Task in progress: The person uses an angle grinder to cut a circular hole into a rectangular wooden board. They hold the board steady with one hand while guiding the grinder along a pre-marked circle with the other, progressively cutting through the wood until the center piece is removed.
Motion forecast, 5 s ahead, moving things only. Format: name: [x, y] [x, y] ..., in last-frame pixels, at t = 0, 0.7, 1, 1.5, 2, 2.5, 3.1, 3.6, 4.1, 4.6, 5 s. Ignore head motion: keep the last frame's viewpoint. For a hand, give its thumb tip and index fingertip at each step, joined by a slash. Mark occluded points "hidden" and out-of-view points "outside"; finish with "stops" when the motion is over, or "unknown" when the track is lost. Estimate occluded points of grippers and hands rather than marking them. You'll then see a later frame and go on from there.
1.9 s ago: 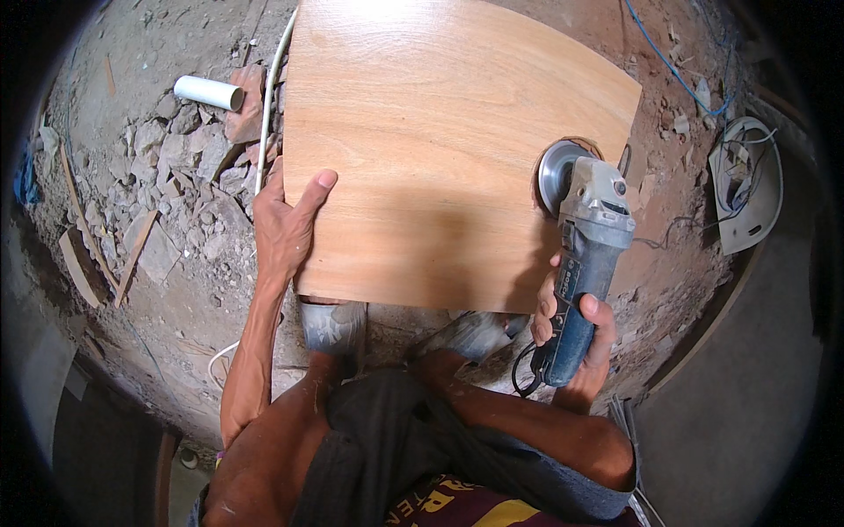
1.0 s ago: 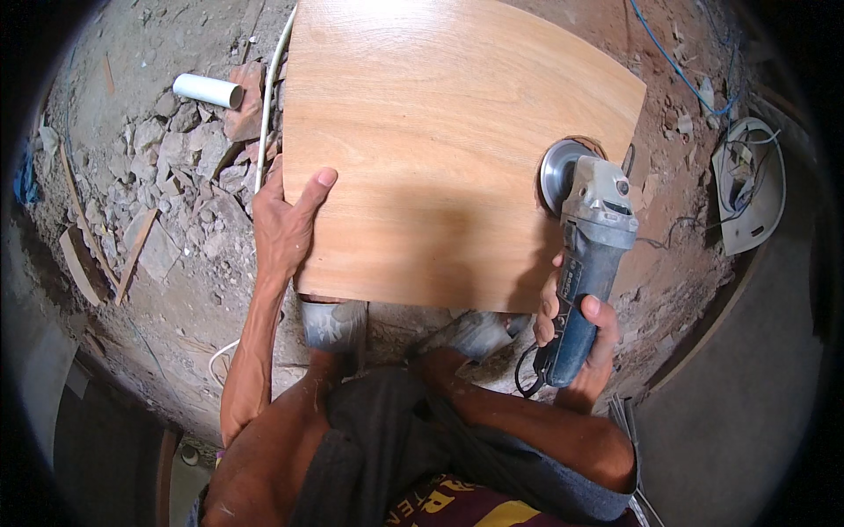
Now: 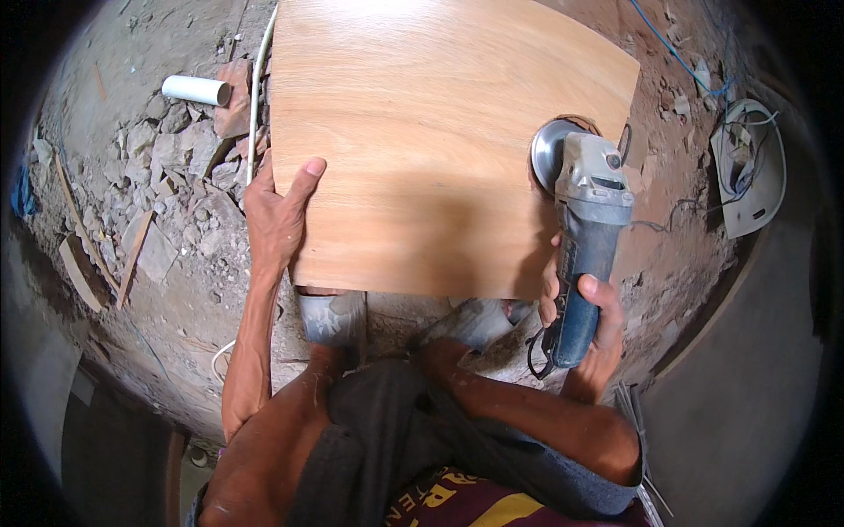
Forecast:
wood-grain board with round hole: [435, 132] [436, 131] [435, 130] [434, 130] [435, 140] [427, 154] [448, 160] [456, 157] [466, 151] stops
blue and gray angle grinder: [589, 228] [587, 229] [586, 227] [585, 229] [609, 267] [638, 286] [637, 284] [594, 226] [579, 198] [584, 200] [589, 202]
left hand: [320, 160]/[308, 150] [317, 158]/[302, 153] [316, 158]/[301, 156] [317, 158]/[300, 155] [311, 175]/[297, 171] [253, 144]/[274, 140] [322, 234]/[347, 227] [261, 162]/[291, 169] [322, 157]/[319, 163] stops
right hand: [587, 280]/[555, 238] [586, 276]/[554, 233] [584, 274]/[552, 231] [581, 277]/[551, 234] [603, 325]/[571, 265] [628, 346]/[598, 276] [628, 341]/[601, 274] [593, 285]/[556, 223] [578, 250]/[540, 204] [595, 254]/[545, 207] [596, 256]/[549, 210]

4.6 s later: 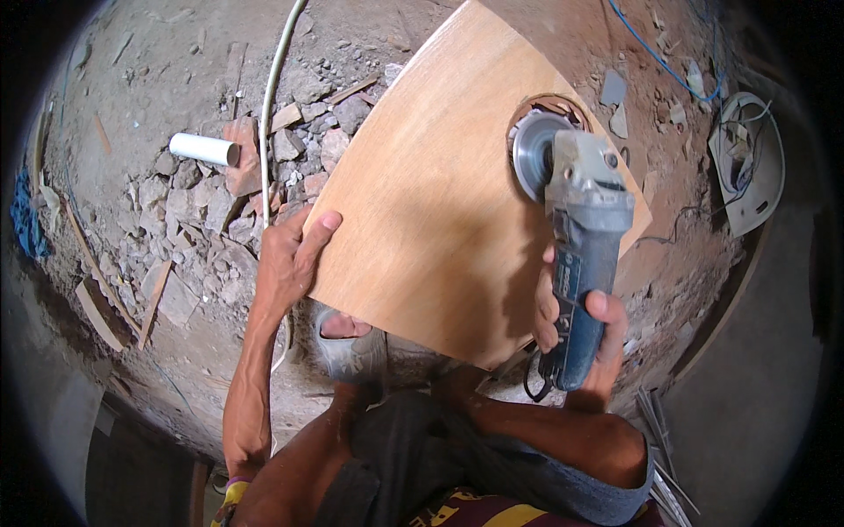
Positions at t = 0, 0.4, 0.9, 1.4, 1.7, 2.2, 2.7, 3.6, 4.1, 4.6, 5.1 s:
blue and gray angle grinder: [585, 242] [590, 243] [590, 235] [589, 234] [586, 233] [585, 229] [589, 228] [588, 224] stops
right hand: [596, 296]/[549, 249] [597, 297]/[553, 251] [599, 289]/[552, 246] [599, 290]/[553, 243] [596, 287]/[550, 245] [600, 283]/[547, 238] [606, 277]/[551, 239] [609, 276]/[551, 232] [607, 272]/[551, 230] stops

